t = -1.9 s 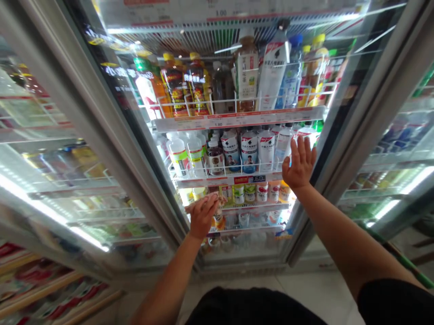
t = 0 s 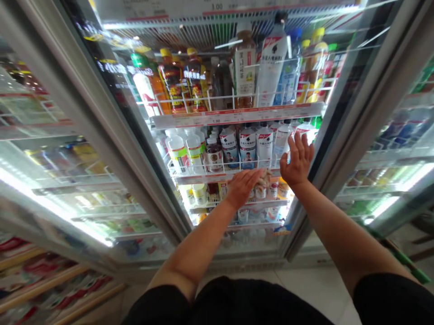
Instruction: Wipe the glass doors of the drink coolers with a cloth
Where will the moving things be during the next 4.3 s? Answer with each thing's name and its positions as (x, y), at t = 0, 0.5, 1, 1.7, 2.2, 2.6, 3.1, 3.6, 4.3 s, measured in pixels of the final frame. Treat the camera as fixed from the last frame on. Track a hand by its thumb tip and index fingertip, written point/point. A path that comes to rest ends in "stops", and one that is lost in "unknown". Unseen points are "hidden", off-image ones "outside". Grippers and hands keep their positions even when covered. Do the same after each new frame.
patterned beige cloth: (258, 181) (241, 184) (264, 162) (254, 174) (242, 175) (255, 168) (237, 142) (203, 163) (183, 126)
left hand: (252, 183)/(262, 172) (239, 190)/(240, 176) (195, 188)/(190, 175) (196, 188)/(190, 177) (196, 188)/(189, 177) (196, 189)/(190, 177) (196, 190)/(190, 179) (197, 190)/(193, 178) (196, 190)/(195, 179)
right hand: (284, 155)/(290, 136) (253, 191)/(241, 185) (266, 180)/(259, 172) (257, 184)/(255, 172) (256, 185)/(244, 177) (255, 185)/(256, 173) (243, 162)/(236, 149) (220, 173)/(202, 164) (205, 146)/(180, 133)

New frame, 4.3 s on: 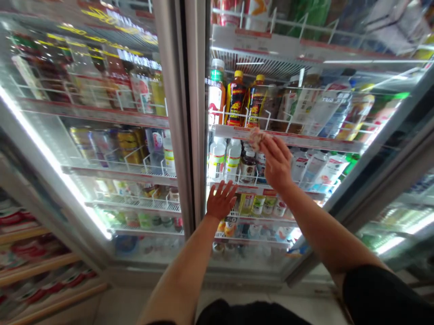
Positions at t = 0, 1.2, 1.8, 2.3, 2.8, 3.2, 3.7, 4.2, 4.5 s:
patterned beige cloth: (258, 140) (266, 167) (311, 151) (327, 157) (299, 163) (272, 164) (255, 162) (262, 168) (293, 139)
left hand: (234, 197)/(238, 186) (233, 196)/(235, 185) (232, 196)/(235, 185) (232, 195)/(235, 185) (233, 196)/(235, 184) (231, 196)/(233, 185) (231, 196)/(233, 185) (234, 187)/(236, 175) (244, 166)/(246, 150)
right hand: (268, 160)/(263, 147) (278, 178)/(274, 168) (316, 168)/(318, 156) (332, 170)/(335, 159) (312, 171)/(313, 160) (285, 172)/(286, 161) (263, 171)/(253, 161) (273, 177)/(263, 169) (298, 153)/(306, 136)

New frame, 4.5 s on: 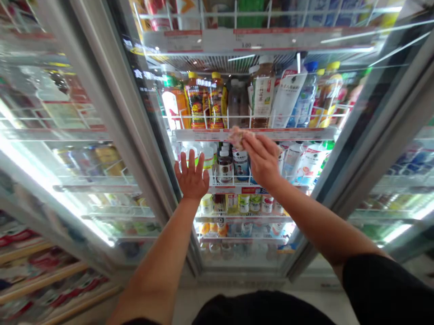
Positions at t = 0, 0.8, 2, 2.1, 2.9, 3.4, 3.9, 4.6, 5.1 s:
patterned beige cloth: (238, 138) (229, 118) (273, 129) (255, 149) (207, 154) (210, 145) (223, 131) (262, 142) (267, 159)
right hand: (252, 151)/(244, 135) (242, 138)/(230, 119) (282, 148)/(278, 132) (269, 157)/(262, 145) (219, 164)/(204, 156) (225, 152)/(208, 141) (242, 142)/(225, 128) (279, 151)/(269, 139) (283, 164)/(273, 157)

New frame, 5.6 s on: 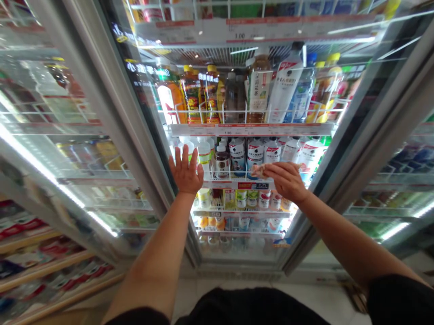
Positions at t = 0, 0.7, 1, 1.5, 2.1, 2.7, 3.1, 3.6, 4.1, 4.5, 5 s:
patterned beige cloth: (260, 172) (231, 176) (225, 158) (217, 211) (219, 196) (256, 190) (278, 183) (294, 167) (262, 156) (226, 173) (205, 160)
right hand: (273, 176)/(263, 172) (245, 181)/(234, 173) (238, 172)/(227, 161) (222, 216)/(213, 210) (229, 204)/(218, 199) (267, 196)/(257, 190) (288, 191)/(280, 184) (299, 174)/(297, 163) (272, 165)/(263, 156) (236, 181)/(224, 173) (216, 172)/(204, 164)

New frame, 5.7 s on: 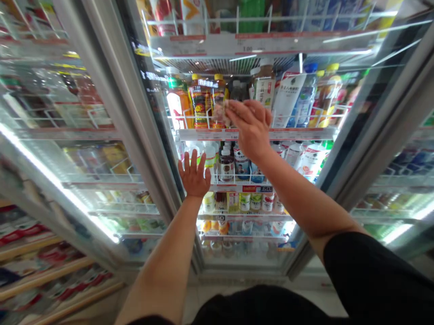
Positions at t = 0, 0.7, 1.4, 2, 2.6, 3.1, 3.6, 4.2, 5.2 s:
patterned beige cloth: (222, 111) (260, 130) (311, 129) (344, 123) (297, 165) (264, 165) (233, 159) (215, 195) (252, 195)
right hand: (237, 129)/(224, 109) (275, 134)/(262, 126) (326, 133)/(320, 122) (348, 140)/(345, 128) (309, 170)/(302, 163) (275, 171)/(265, 163) (244, 170)/(235, 158) (223, 199)/(214, 194) (261, 204)/(251, 200)

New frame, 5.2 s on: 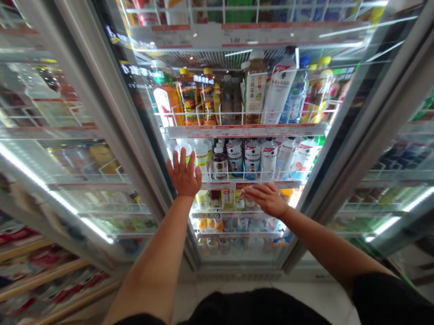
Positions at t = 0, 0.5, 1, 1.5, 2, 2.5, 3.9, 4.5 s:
patterned beige cloth: (245, 193) (268, 194) (306, 162) (303, 119) (244, 126) (204, 161) (266, 90) (317, 88)
right hand: (254, 201)/(243, 198) (278, 198)/(268, 194) (309, 171)/(310, 158) (305, 142)/(306, 124) (258, 146)/(248, 129) (221, 168)/(203, 161) (278, 102)/(264, 92) (323, 106)/(317, 93)

